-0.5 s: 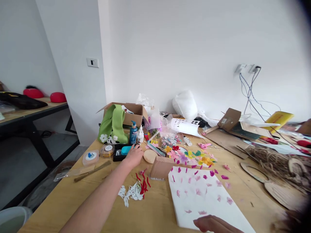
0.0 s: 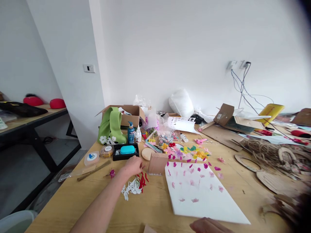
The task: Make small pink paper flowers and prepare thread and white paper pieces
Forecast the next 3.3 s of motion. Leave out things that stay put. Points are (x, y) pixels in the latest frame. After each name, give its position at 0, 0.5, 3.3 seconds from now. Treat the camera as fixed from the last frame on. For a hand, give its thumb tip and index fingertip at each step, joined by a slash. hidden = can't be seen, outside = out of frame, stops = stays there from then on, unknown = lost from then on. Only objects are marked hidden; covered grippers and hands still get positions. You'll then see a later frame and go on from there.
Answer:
white foam board: (202, 193) (202, 193) (193, 187)
left hand: (143, 169)/(142, 165) (142, 164)/(140, 159) unknown

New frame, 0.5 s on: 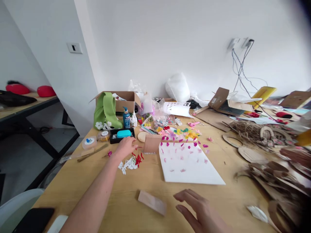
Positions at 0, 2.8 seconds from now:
right hand: (176, 204)/(170, 201) (218, 180)/(216, 171)

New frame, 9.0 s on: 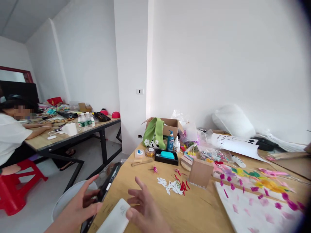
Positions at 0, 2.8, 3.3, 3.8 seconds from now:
black smartphone: hidden (106, 196) (105, 203) (99, 210)
right hand: (128, 216)/(135, 184) (158, 165)/(160, 178) (163, 162)/(163, 179) (160, 166)/(164, 184)

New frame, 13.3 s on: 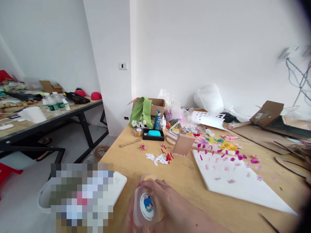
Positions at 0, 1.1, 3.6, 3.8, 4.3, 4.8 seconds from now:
clear thread box with white label: (147, 206) (145, 216) (152, 219) (157, 224) (164, 228) (163, 221)
small blue piece: (147, 201) (161, 199) (131, 139) stops
left hand: (139, 209)/(144, 185) (131, 222)/(141, 195) (144, 221)/(145, 200) outside/(147, 201) outside/(153, 201) outside/(152, 197)
right hand: outside/(140, 189) (164, 195)/(160, 195) (163, 217)/(157, 173) outside/(167, 195) outside/(174, 206) outside/(174, 201)

